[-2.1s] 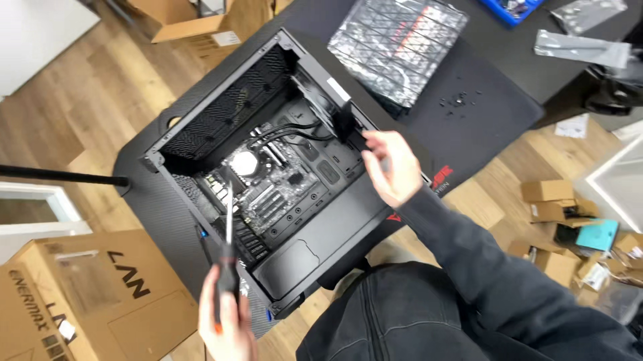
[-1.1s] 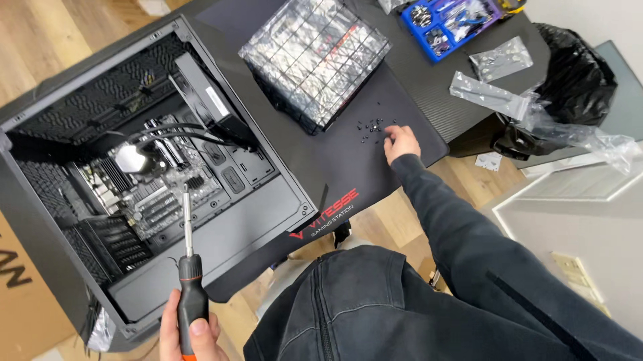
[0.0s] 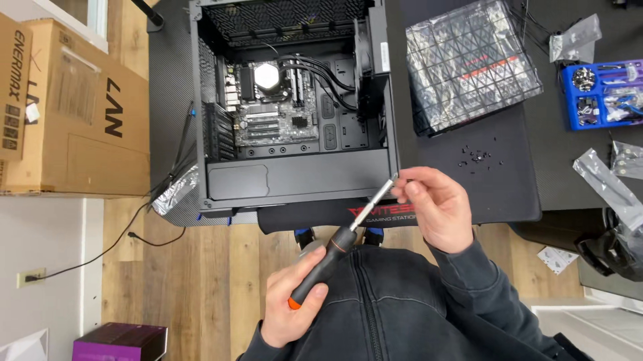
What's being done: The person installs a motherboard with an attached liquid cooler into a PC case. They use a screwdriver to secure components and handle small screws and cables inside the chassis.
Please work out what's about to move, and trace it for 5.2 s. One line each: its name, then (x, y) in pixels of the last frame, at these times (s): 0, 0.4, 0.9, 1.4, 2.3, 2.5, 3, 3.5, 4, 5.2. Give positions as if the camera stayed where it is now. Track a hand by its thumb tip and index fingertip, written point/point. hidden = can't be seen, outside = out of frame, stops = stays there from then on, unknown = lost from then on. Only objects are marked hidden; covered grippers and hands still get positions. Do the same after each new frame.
black and orange screwdriver: (342, 242) (303, 247) (267, 261) (245, 240) (233, 192) (237, 204) (195, 177) (158, 173) (154, 160) (299, 92)
thin black cooler cable: (268, 46) (268, 46) (268, 46) (268, 46) (268, 43) (261, 33) (268, 22) (287, 42) (269, 54) (318, 86)
small black screw: (396, 176) (376, 190) (347, 221) (309, 193) (251, 130) (256, 136) (224, 119) (187, 118) (183, 106) hidden
left hand: (323, 284)/(320, 250) (279, 285)/(281, 254) (240, 296)/(245, 270) (204, 269)/(232, 243) (218, 226)/(223, 211) (222, 238)/(224, 223) (174, 210)/(184, 193) (136, 204)/(148, 186) (131, 188)/(144, 171) (290, 98)/(296, 88)
right hand: (408, 188)/(399, 179) (380, 195)/(373, 185) (352, 219)/(343, 220) (310, 197)/(310, 178) (272, 29)/(273, 34) (262, 34)/(268, 41) (261, 13)/(265, 31) (277, 61)/(307, 59) (291, 59)/(285, 63) (341, 116)/(341, 114)

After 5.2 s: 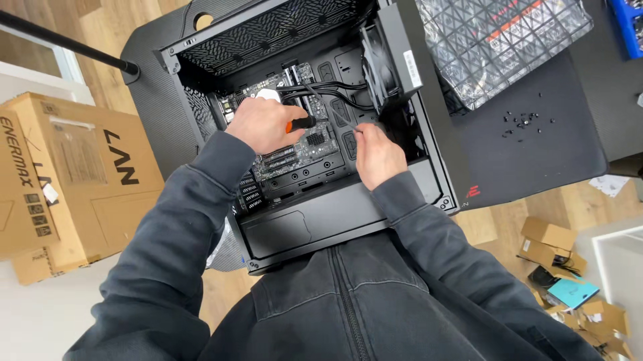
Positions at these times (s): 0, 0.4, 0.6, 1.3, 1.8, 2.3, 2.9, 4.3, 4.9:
black and orange screwdriver: (306, 122) (315, 125) (319, 123) (323, 112) (324, 112) (323, 111) (324, 111) (322, 120) (320, 116)
thin black cooler cable: (323, 105) (336, 103) (337, 103) (346, 106) (346, 108) (345, 108) (345, 109) (343, 104) (357, 104)
left hand: (299, 133)/(301, 118) (309, 136)/(308, 122) (314, 130)/(310, 120) (319, 116)/(313, 108) (323, 118)/(313, 108) (325, 117)/(318, 104) (323, 116)/(315, 107) (316, 124)/(307, 125) (315, 127)/(311, 122)

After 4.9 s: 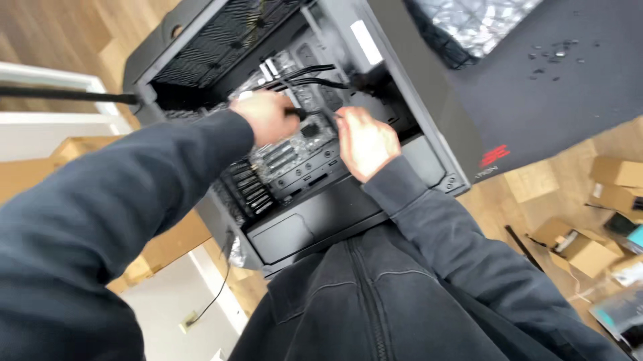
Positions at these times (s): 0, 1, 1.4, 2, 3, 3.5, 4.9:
black and orange screwdriver: (296, 112) (305, 114) (298, 106) (304, 113) (303, 113) (305, 115) (214, 235)
left hand: (292, 126)/(290, 121) (298, 127)/(295, 127) (296, 123)/(290, 117) (299, 126)/(293, 120) (305, 119)/(287, 116) (289, 117)/(283, 113) (220, 268)/(210, 249)

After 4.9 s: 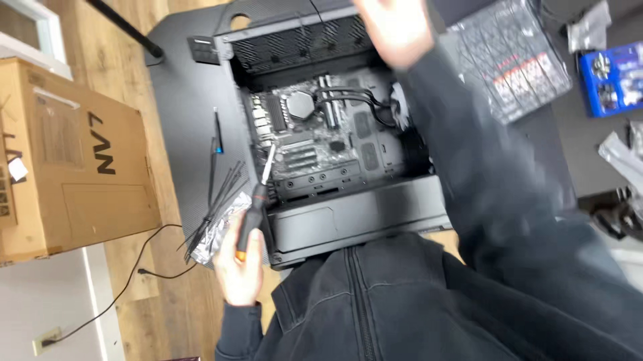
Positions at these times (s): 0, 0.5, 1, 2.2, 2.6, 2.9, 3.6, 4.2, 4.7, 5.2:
black and orange screwdriver: (258, 199) (273, 203) (296, 191) (367, 247) (358, 260) (358, 261) (360, 261) (275, 177) (253, 175) (315, 50)
thin black cooler cable: hidden (296, 62) (296, 62) (296, 62) (296, 62) (296, 62) (296, 62) (296, 62) (308, 49) (346, 115)
small black screw: hidden hidden hidden (442, 191) (434, 208) (432, 210) (447, 208) (314, 113) (281, 117) (352, 31)
left hand: (257, 232)/(245, 212) (266, 235)/(255, 222) (289, 224)/(274, 207) (331, 273)/(334, 250) (321, 287)/(326, 262) (324, 295)/(324, 263) (312, 288)/(327, 261) (246, 212)/(250, 196) (226, 203)/(231, 194) (301, 58)/(298, 48)

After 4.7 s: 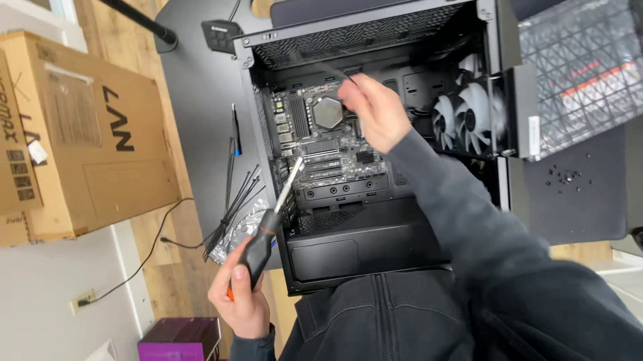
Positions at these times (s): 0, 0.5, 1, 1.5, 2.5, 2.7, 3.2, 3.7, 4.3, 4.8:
black and orange screwdriver: (269, 224) (347, 79) (377, 59) (379, 66) (386, 71) (388, 72) (401, 74) (401, 73) (403, 80) (401, 71)
thin black cooler cable: (339, 71) (377, 143) (368, 144) (367, 139) (370, 146) (367, 148) (362, 149) (362, 148) (368, 153) (361, 147)
small black screw: (302, 155) (396, 56) hidden hidden hidden hidden hidden hidden hidden hidden
left hand: (241, 264)/(246, 241) (330, 91)/(328, 75) (379, 66)/(365, 53) (381, 74)/(372, 57) (392, 70)/(384, 63) (397, 63)/(375, 67) (394, 73)/(377, 70) (400, 76)/(386, 68) (394, 78)/(392, 73) (405, 69)/(387, 66)
right hand: (346, 96)/(337, 103) (387, 182)/(379, 182) (367, 183)/(375, 184) (365, 184)/(372, 187) (367, 185)/(373, 187) (363, 187)/(370, 187) (359, 191)/(363, 192) stops

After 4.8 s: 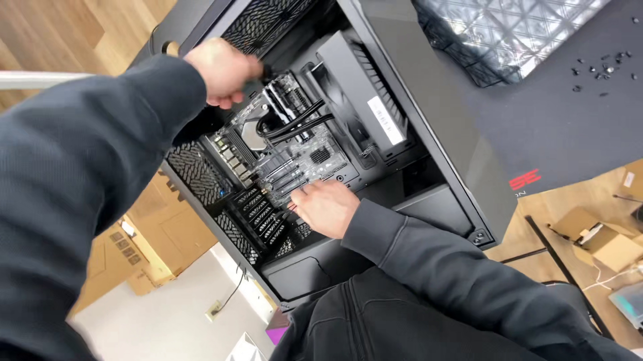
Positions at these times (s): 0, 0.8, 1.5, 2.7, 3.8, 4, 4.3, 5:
black and orange screwdriver: (263, 73) (256, 83) (260, 82) (193, 330) (371, 344) outside outside outside
thin black cooler cable: (283, 158) (282, 163) (283, 164) (130, 16) hidden hidden hidden hidden
small black screw: hidden hidden hidden hidden hidden (582, 64) (583, 120) (585, 353)
left hand: (260, 72)/(250, 74) (261, 93)/(241, 80) (254, 94)/(232, 72) outside/(193, 343) outside/(361, 358) outside outside outside
right hand: (295, 209)/(304, 204) (293, 211)/(304, 209) (295, 212)/(303, 206) (170, 107)/(182, 41) (594, 91)/(597, 72) (584, 68)/(586, 58) (588, 97)/(588, 95) outside/(601, 341)

